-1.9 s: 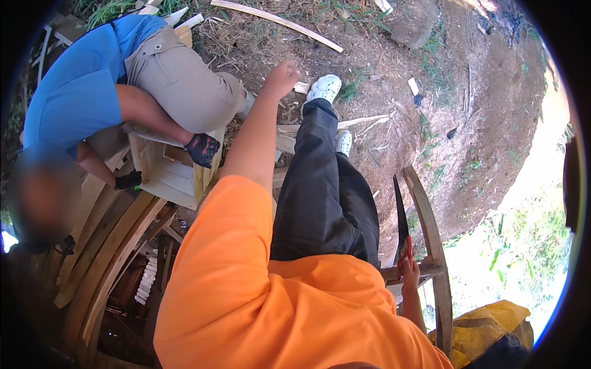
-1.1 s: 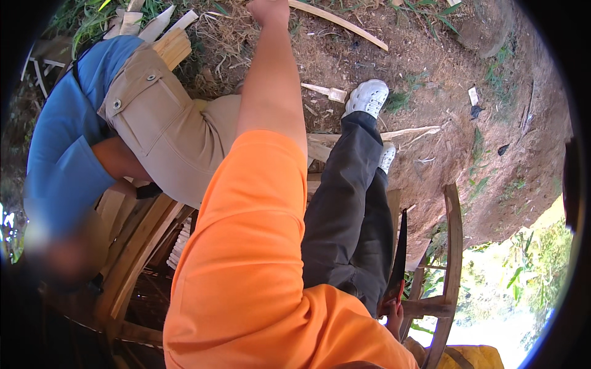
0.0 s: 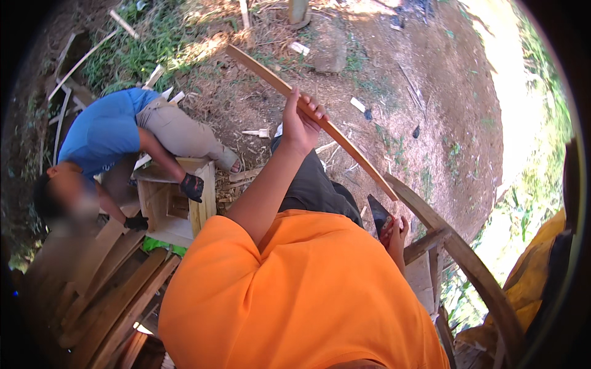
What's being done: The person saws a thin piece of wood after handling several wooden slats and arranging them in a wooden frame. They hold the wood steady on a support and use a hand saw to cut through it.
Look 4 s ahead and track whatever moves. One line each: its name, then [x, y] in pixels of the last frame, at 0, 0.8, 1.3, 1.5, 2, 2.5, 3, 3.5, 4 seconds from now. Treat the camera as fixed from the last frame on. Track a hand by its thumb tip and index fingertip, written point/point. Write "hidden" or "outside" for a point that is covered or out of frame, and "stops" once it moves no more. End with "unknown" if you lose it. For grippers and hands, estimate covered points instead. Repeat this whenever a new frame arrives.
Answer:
hand saw with red handle: [380, 217] [381, 188] [386, 275] [370, 304] [332, 362] outside outside [211, 361] [195, 340]
long thin wooden strip: [316, 115] [373, 109] [439, 234] [434, 293] [431, 337] [405, 354] [395, 343] [378, 326] [387, 324]
left hand: [294, 89]/[306, 101] [330, 15]/[348, 36] [463, 132]/[467, 119] [488, 212]/[496, 192] [473, 327]/[477, 322] [429, 366]/[422, 363] [409, 365]/[403, 362] [390, 340]/[383, 334] [402, 348]/[394, 344]
right hand: [397, 220]/[400, 217] [385, 214]/[372, 216] [368, 286]/[361, 280] [354, 304]/[347, 297] [322, 363]/[328, 353] outside outside [203, 356]/[199, 356] [183, 336]/[180, 332]

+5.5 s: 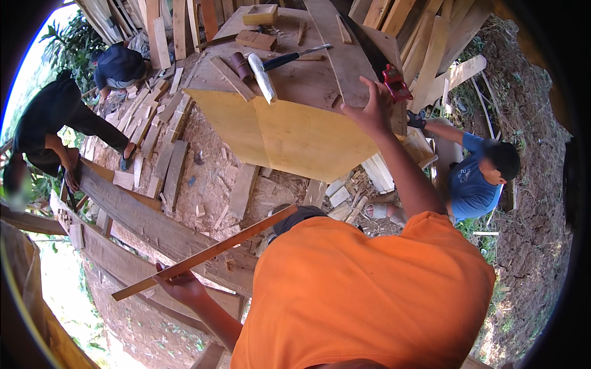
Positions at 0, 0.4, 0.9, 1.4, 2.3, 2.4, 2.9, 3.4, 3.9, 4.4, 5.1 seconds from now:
long thin wooden strip: [205, 255] [197, 257] [202, 237] [255, 234] [251, 234] [249, 233] [353, 233] [370, 254] [369, 303] [386, 302] [408, 291]
left hand: [154, 278]/[157, 264] [154, 272]/[158, 260] [190, 237]/[191, 230] [264, 231]/[266, 226] [253, 235]/[254, 230] [250, 234]/[250, 229] [356, 232]/[355, 229] [330, 257]/[326, 250] [302, 214]/[298, 213] [322, 217]/[316, 214] [372, 230]/[365, 231]
right hand: [346, 107]/[363, 78] [343, 112]/[359, 84] [396, 105]/[411, 98] [390, 107]/[410, 101] [380, 107]/[397, 100] [387, 110]/[404, 105] [371, 254]/[376, 238] [375, 279]/[376, 282] [359, 314]/[352, 322] [382, 304]/[375, 312] [409, 294]/[403, 297]

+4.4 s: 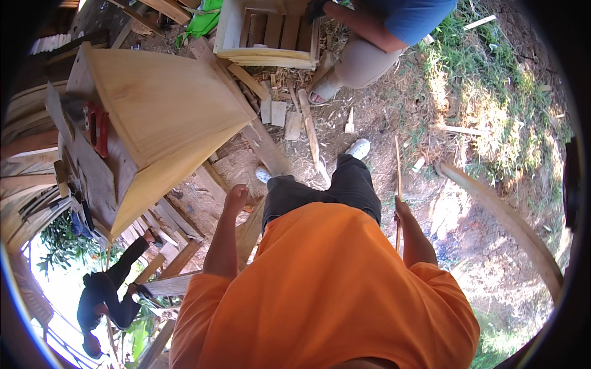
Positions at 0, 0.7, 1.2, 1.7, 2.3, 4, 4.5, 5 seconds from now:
long thin wooden strip: [399, 189] [422, 157] [429, 160] [408, 135] [405, 130] [326, 85] [321, 94] [321, 98]
short pale wooden slat: [248, 81] [248, 81] [248, 81] [248, 81] [252, 76] [279, 60] [286, 76] [281, 79]
left hand: [248, 188]/[245, 185] [299, 158]/[292, 165] [285, 141]/[284, 142] [275, 99]/[269, 97] [277, 91]/[276, 90] [204, 47]/[201, 47] [215, 50]/[212, 42] [207, 49]/[205, 47]
right hand: [395, 195]/[394, 207] [424, 160]/[420, 167] [430, 171]/[434, 168] [411, 132]/[412, 134] [415, 126]/[408, 138] [314, 84]/[320, 97] [310, 93]/[315, 107] [307, 98]/[311, 112]

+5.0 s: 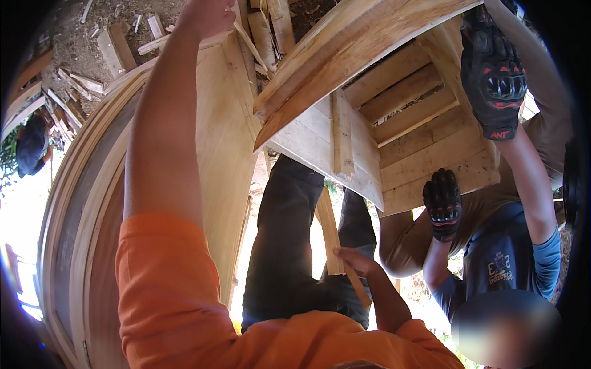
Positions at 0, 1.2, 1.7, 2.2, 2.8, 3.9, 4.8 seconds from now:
long thin wooden strip: [346, 263] [374, 300] [394, 338] [347, 351] [336, 356] [345, 345] [354, 316]
short pale wooden slat: [330, 231] [362, 323] outside outside outside outside [385, 344]
short pale wooden slat: hidden [147, 61] [328, 313] [294, 343] [293, 366] outside [372, 301]
right hand: [336, 250]/[330, 254] [361, 292]/[354, 291] [383, 338]/[380, 326] [333, 361]/[332, 340] outside/[325, 348] [321, 361]/[335, 334] [358, 314]/[350, 311]

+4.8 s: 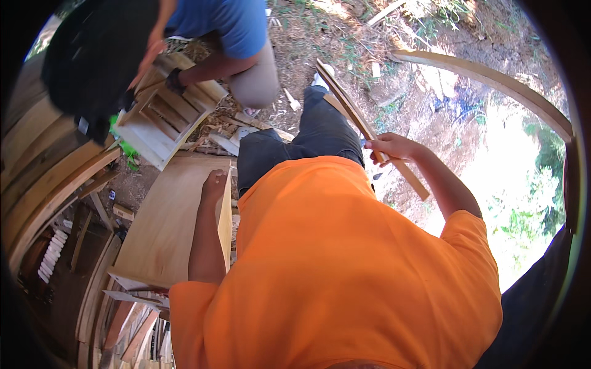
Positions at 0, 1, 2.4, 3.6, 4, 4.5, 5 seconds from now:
long thin wooden strip: [383, 150] [397, 85] [384, 72] [393, 51] [417, 69] [415, 57] [409, 23]
short pale wooden slat: [352, 111] [388, 61] [372, 43] [380, 25] [400, 39] [394, 33] [384, 8]
short pale wooden slat: [348, 114] [386, 62] [370, 44] [379, 26] [399, 40] [393, 34] [384, 9]
left hand: [227, 173]/[224, 172] [297, 44]/[293, 46] [248, 23]/[242, 26] [291, 110]/[294, 118] [313, 60]/[310, 63] outside/[310, 5] outside
right hand: [367, 143]/[371, 153] [388, 73]/[386, 86] [375, 54]/[372, 66] [384, 37]/[383, 48] [406, 58]/[410, 70] [403, 49]/[407, 60] [400, 14]/[402, 29]

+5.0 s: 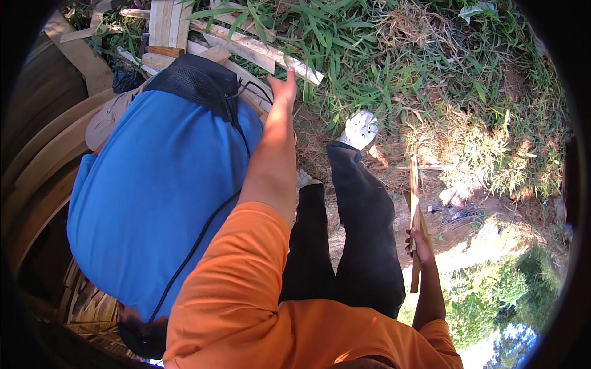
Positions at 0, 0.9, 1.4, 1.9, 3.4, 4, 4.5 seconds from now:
long thin wooden strip: [415, 240] [411, 236] [398, 248] [387, 254] [372, 312] hidden hidden
short pale wooden slat: [415, 196] [412, 192] [400, 204] [389, 218] [394, 306] hidden hidden
short pale wooden slat: [413, 196] [410, 193] [398, 205] [387, 219] [391, 304] hidden hidden
dirty wide wooden plank: [249, 78] [246, 86] [285, 85] [332, 125] outside outside outside
left hand: [291, 69]/[266, 75] [267, 78]/[269, 83] [294, 127]/[300, 118] [311, 175]/[323, 162] [250, 351]/[256, 342] outside outside
right hand: [414, 228]/[407, 234] [410, 219]/[404, 226] [396, 231]/[391, 235] [382, 244]/[378, 246] [398, 319]/[372, 304] unknown

